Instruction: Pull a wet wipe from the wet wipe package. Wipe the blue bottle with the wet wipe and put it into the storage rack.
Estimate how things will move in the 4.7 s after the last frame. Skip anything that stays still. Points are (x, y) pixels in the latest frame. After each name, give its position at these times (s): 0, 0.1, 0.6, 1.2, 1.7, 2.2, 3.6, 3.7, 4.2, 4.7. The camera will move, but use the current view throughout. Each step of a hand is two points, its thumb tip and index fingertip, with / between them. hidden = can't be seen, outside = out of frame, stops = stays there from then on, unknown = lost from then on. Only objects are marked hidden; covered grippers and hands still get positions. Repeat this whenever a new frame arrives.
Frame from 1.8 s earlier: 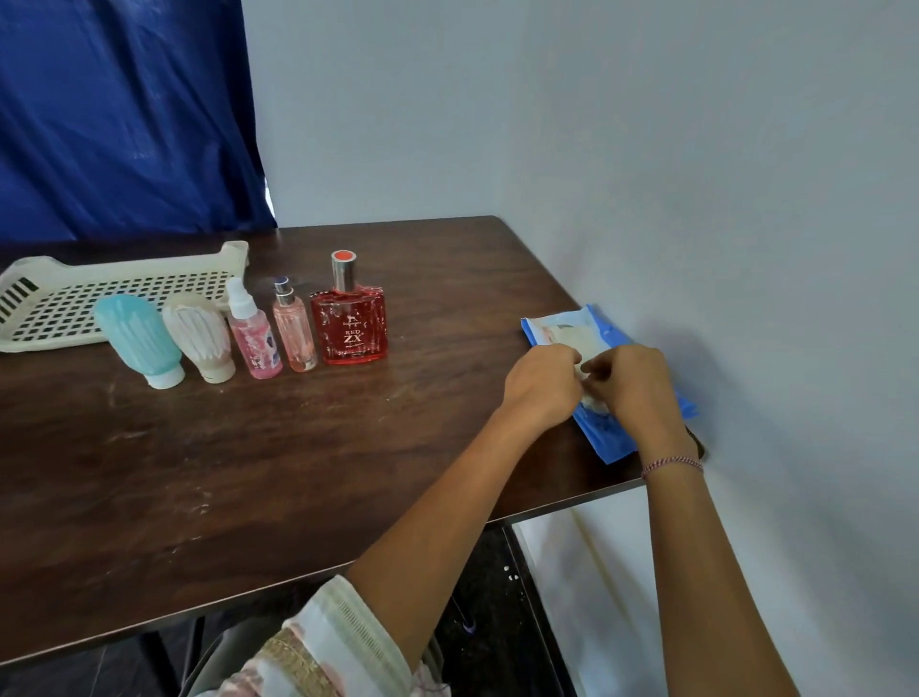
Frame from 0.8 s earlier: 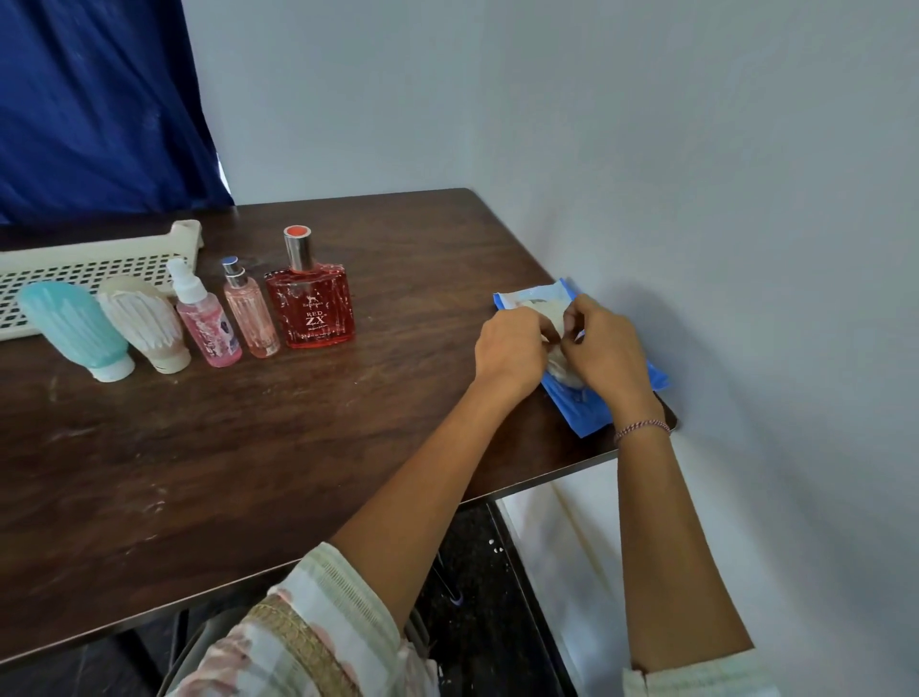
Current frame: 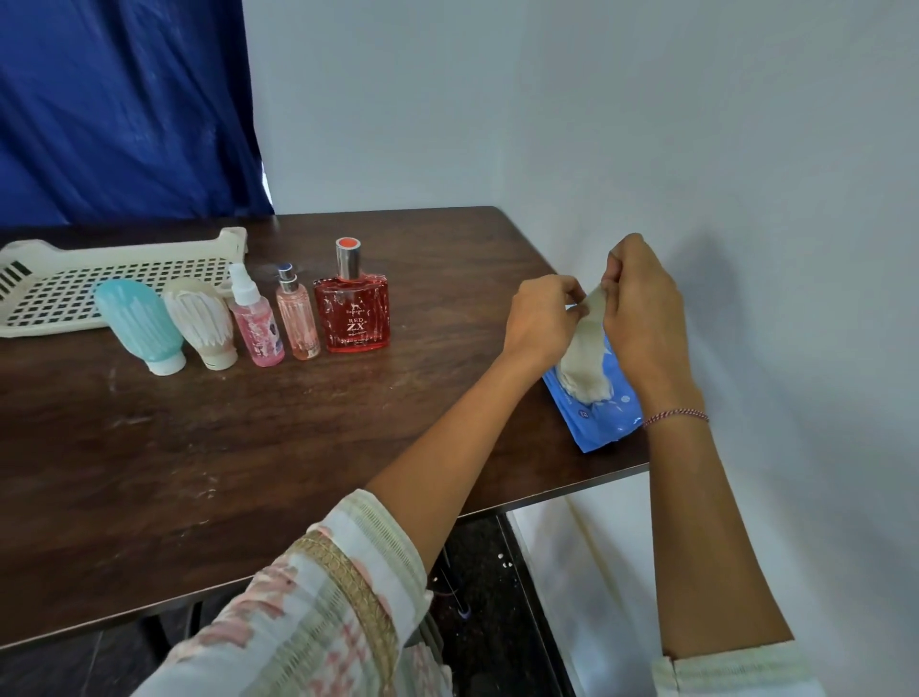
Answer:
white wet wipe: (587, 338) (586, 333) (570, 283) (562, 261) (431, 323) (273, 396) (152, 353) (155, 358) (139, 381) (148, 387)
left hand: (581, 306)/(583, 306) (579, 300)/(578, 298) (555, 269)/(557, 268) (535, 248)/(550, 245) (429, 304)/(423, 318) (297, 358)/(301, 367) (72, 322)/(91, 314) (55, 296)/(62, 283) (104, 291)/(115, 274) (94, 290)/(92, 269)
right hand: (627, 287)/(613, 276) (631, 279)/(614, 271) (609, 255)/(590, 252) (590, 244)/(588, 235) (438, 276)/(476, 259) (267, 325)/(266, 305) (165, 340)/(168, 318) (174, 349)/(167, 322) (164, 375)/(134, 350) (176, 386)/(147, 364)

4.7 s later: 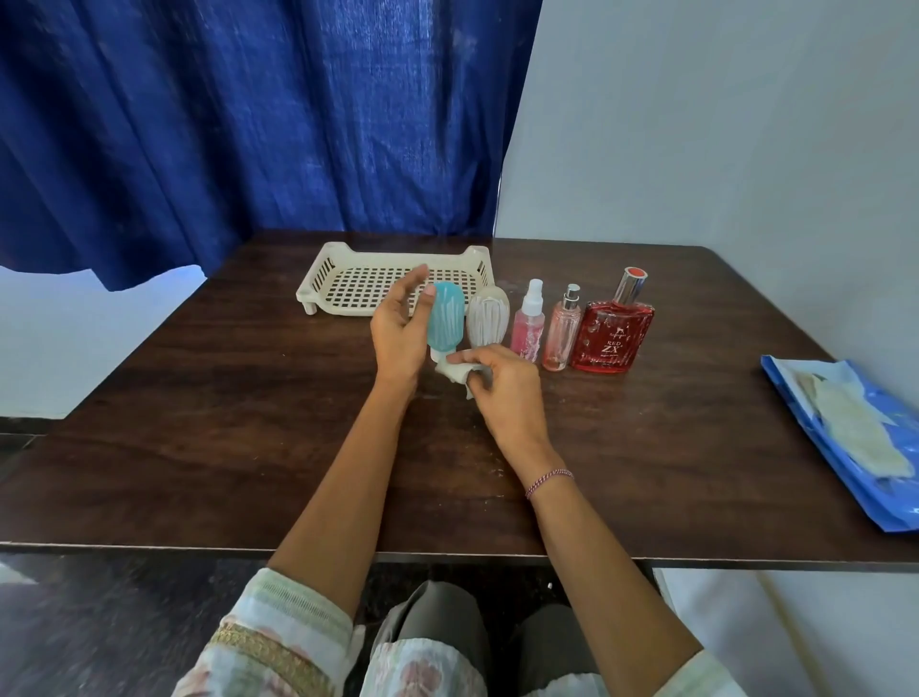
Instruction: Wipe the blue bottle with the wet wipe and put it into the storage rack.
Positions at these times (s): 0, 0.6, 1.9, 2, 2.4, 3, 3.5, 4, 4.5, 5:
white wet wipe: (458, 372) (466, 365) (488, 322) (490, 324) (488, 325) (466, 335) (470, 329) (462, 347) (461, 348) (461, 364)
blue squeeze bottle with white cap: (447, 319) (446, 318) (461, 361) (465, 364) (473, 368) (468, 373) (471, 373) (467, 368) (465, 366) (465, 358)
left hand: (429, 288)/(424, 271) (439, 293)/(429, 275) (447, 325)/(454, 314) (447, 324)/(461, 319) (466, 335)/(482, 317) (461, 334)/(482, 317) (463, 336)/(483, 316) (459, 326)/(472, 305) (456, 325)/(466, 304) (454, 326)/(462, 304)
right hand: (469, 375)/(454, 353) (470, 366)/(460, 342) (485, 332)/(488, 309) (487, 329)/(487, 310) (490, 330)/(489, 310) (481, 336)/(473, 318) (481, 338)/(479, 316) (466, 355)/(466, 337) (467, 362)/(467, 341) (468, 371)/(467, 354)

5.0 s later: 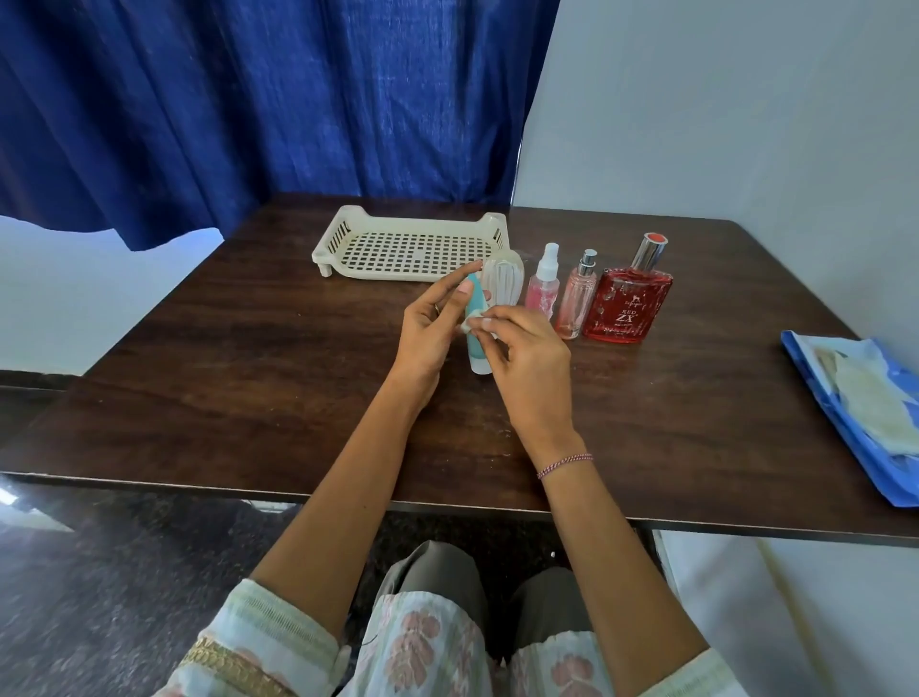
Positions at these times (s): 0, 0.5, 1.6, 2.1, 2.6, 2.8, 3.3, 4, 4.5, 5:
white wet wipe: (472, 325) (474, 324) (477, 342) (484, 344) (489, 350) (491, 352) (495, 348) (488, 339) (497, 327) (506, 326)
right hand: (479, 332)/(479, 315) (476, 332)/(479, 315) (476, 346)/(477, 325) (482, 350)/(485, 327) (478, 350)/(488, 336) (482, 350)/(493, 340) (486, 345)/(496, 339) (480, 339)/(492, 331) (497, 318)/(503, 317) (520, 319)/(506, 317)

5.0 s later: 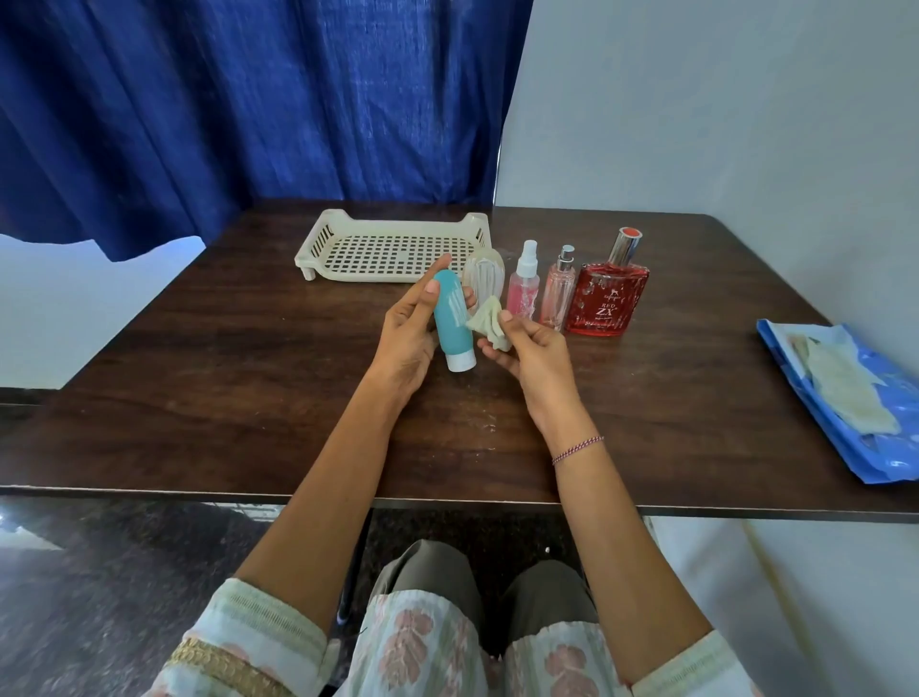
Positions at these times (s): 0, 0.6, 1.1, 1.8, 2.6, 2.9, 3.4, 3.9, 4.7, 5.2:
white wet wipe: (488, 323) (489, 332) (490, 324) (463, 336) (468, 321) (468, 308) (457, 316) (470, 306) (472, 297) (466, 291)
left hand: (440, 284)/(452, 261) (440, 286)/(449, 262) (437, 282)/(452, 262) (435, 284)/(446, 260) (443, 286)/(458, 261) (448, 289)/(462, 264) (440, 285)/(455, 262) (444, 289)/(463, 266) (454, 288)/(477, 266) (459, 291)/(480, 269)
right hand: (501, 315)/(488, 314) (503, 313)/(495, 316) (489, 326)/(499, 310) (468, 332)/(468, 317) (469, 328)/(471, 311) (466, 317)/(472, 304) (462, 326)/(465, 312) (475, 312)/(477, 291) (479, 301)/(484, 283) (478, 301)/(478, 280)

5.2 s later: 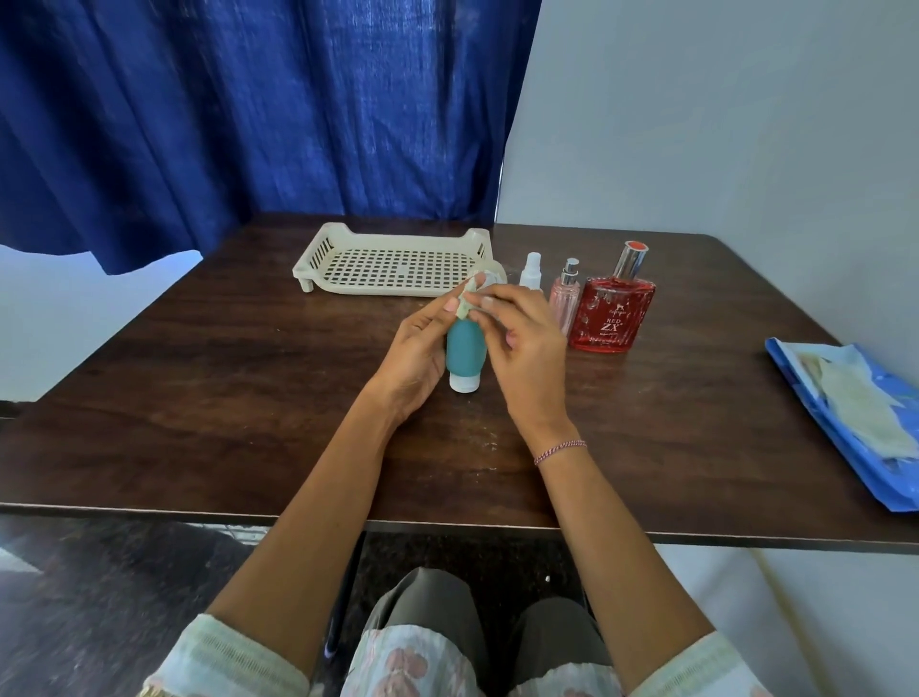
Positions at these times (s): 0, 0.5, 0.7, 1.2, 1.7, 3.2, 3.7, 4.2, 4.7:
white wet wipe: (468, 302) (484, 318) (483, 314) (481, 337) (476, 341) (489, 324) (468, 346) (458, 338) (447, 342)
blue squeeze bottle with white cap: (464, 343) (461, 338) (461, 339) (459, 337) (455, 335) (458, 340) (445, 340) (444, 334) (444, 331)
left hand: (461, 302)/(483, 280) (447, 298)/(476, 285) (448, 299)/(477, 288) (446, 297)/(473, 286) (438, 294)/(465, 284) (437, 293)/(464, 288) (423, 291)/(446, 291) (423, 291)/(430, 280) (441, 292)/(434, 276)
right hand: (480, 313)/(480, 291) (485, 322)/(487, 304) (484, 323)/(486, 306) (479, 342)/(480, 324) (475, 342)/(478, 329) (488, 325)/(493, 305) (466, 349)/(468, 329) (463, 345)/(460, 326) (453, 349)/(445, 330)

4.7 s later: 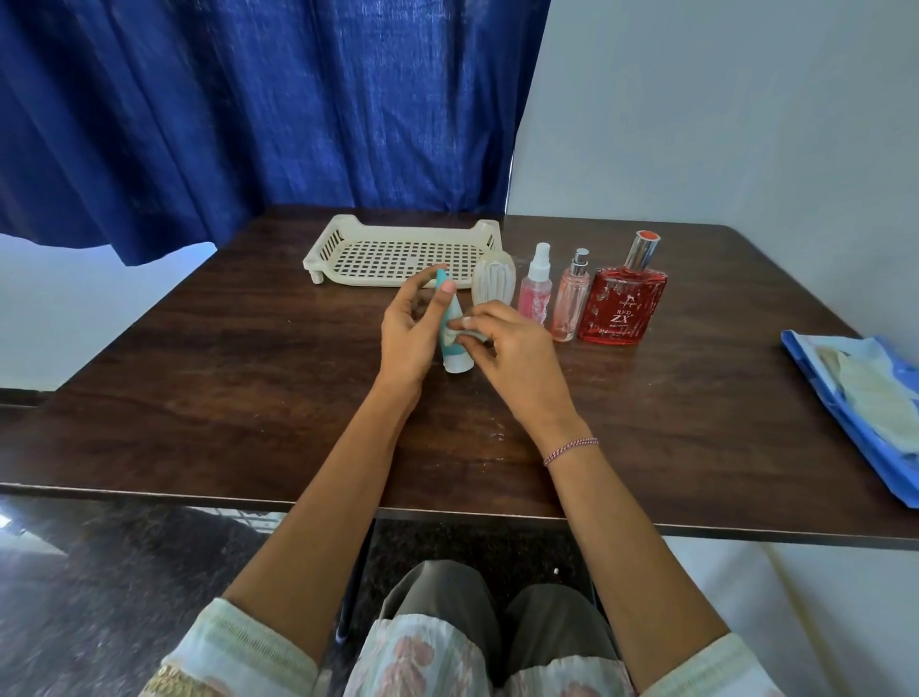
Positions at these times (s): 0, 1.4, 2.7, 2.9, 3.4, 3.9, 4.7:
white wet wipe: (455, 332) (449, 339) (474, 315) (467, 323) (471, 310) (490, 295) (500, 293)
blue squeeze bottle with white cap: (452, 322) (449, 317) (468, 335) (466, 338) (471, 339) stops
left hand: (449, 282)/(443, 266) (430, 276)/(449, 263) (456, 286)/(484, 266) (458, 288)/(486, 269) (467, 296)/(495, 271) (473, 298)/(498, 281) (476, 299)/(494, 289)
right hand: (461, 339)/(453, 320) (449, 342)/(452, 327) (472, 318)/(479, 306) (462, 326)/(470, 314) (478, 313)/(484, 296) (497, 301)/(499, 285) (506, 295)/(507, 277)

